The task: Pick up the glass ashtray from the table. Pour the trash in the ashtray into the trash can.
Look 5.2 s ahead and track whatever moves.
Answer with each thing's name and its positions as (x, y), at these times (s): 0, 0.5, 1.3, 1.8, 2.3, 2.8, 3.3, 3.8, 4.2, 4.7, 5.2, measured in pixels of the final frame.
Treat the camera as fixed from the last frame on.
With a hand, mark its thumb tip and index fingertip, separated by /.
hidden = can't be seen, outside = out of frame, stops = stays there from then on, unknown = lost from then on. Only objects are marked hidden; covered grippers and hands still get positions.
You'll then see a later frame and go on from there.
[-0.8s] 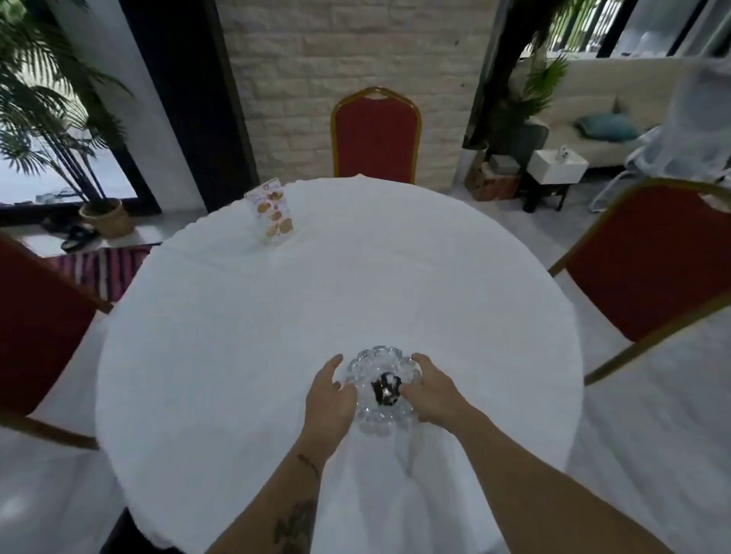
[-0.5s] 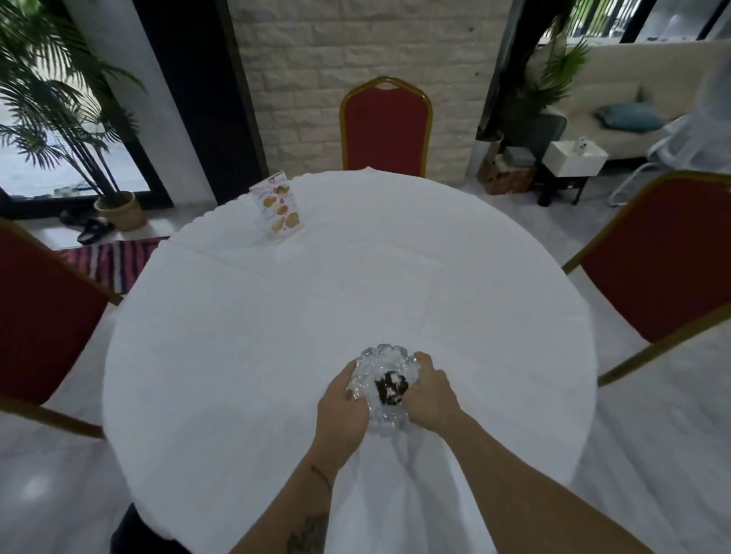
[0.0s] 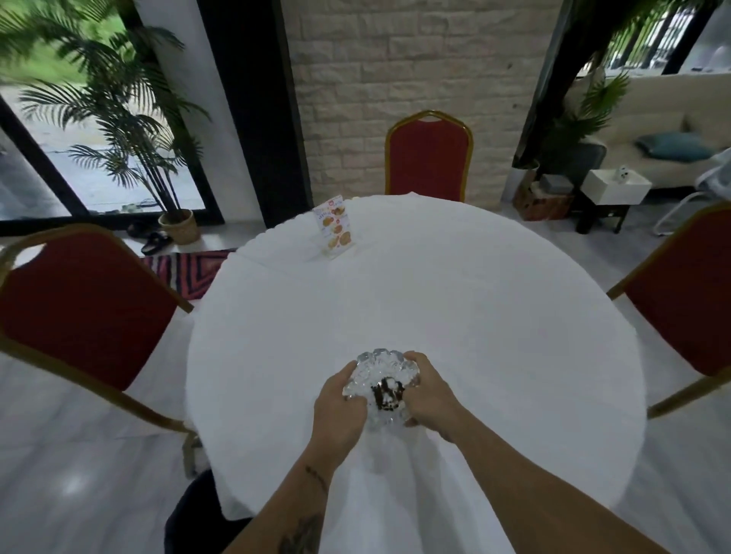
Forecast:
glass ashtray: (383, 385) (204, 408) (102, 485) (182, 479) (210, 483) (206, 501) (196, 509) (194, 504) (191, 501) (190, 503) (192, 492)
left hand: (357, 406)/(375, 360) (156, 435)/(173, 383) (69, 491)/(74, 463) (158, 485)/(159, 465) (189, 496)/(196, 474) (192, 517)/(195, 498) (180, 523)/(186, 502) (171, 513)/(184, 494) (168, 505)/(178, 496) (164, 512)/(177, 499) (171, 498)/(169, 479)
right hand: (408, 393)/(401, 358) (235, 417)/(230, 375) (102, 476)/(119, 452) (195, 483)/(194, 461) (232, 486)/(218, 473) (217, 508)/(209, 495) (215, 514)/(204, 498) (215, 506)/(196, 489) (206, 503)/(200, 493) (209, 507)/(197, 495) (217, 484)/(208, 466)

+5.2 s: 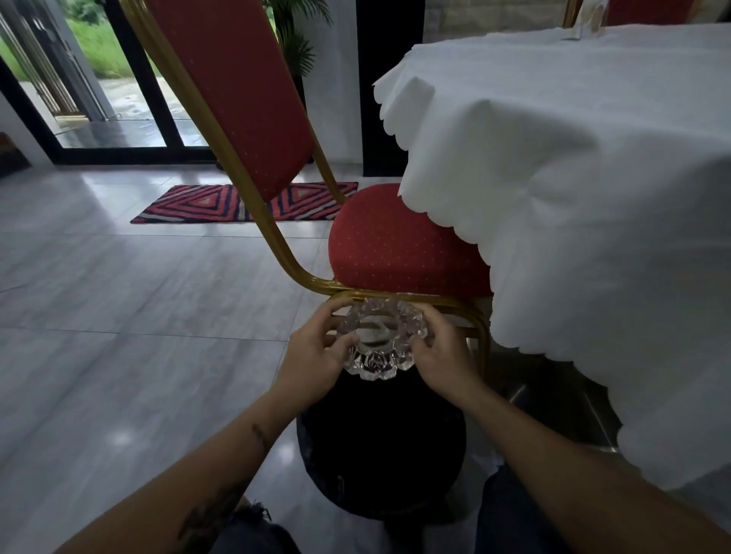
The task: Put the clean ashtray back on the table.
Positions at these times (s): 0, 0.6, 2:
glass ashtray: (379, 338) (355, 336) outside
left hand: (354, 334)/(357, 300) (324, 329)/(331, 308) outside
right hand: (415, 337)/(401, 306) (391, 322)/(381, 294) outside

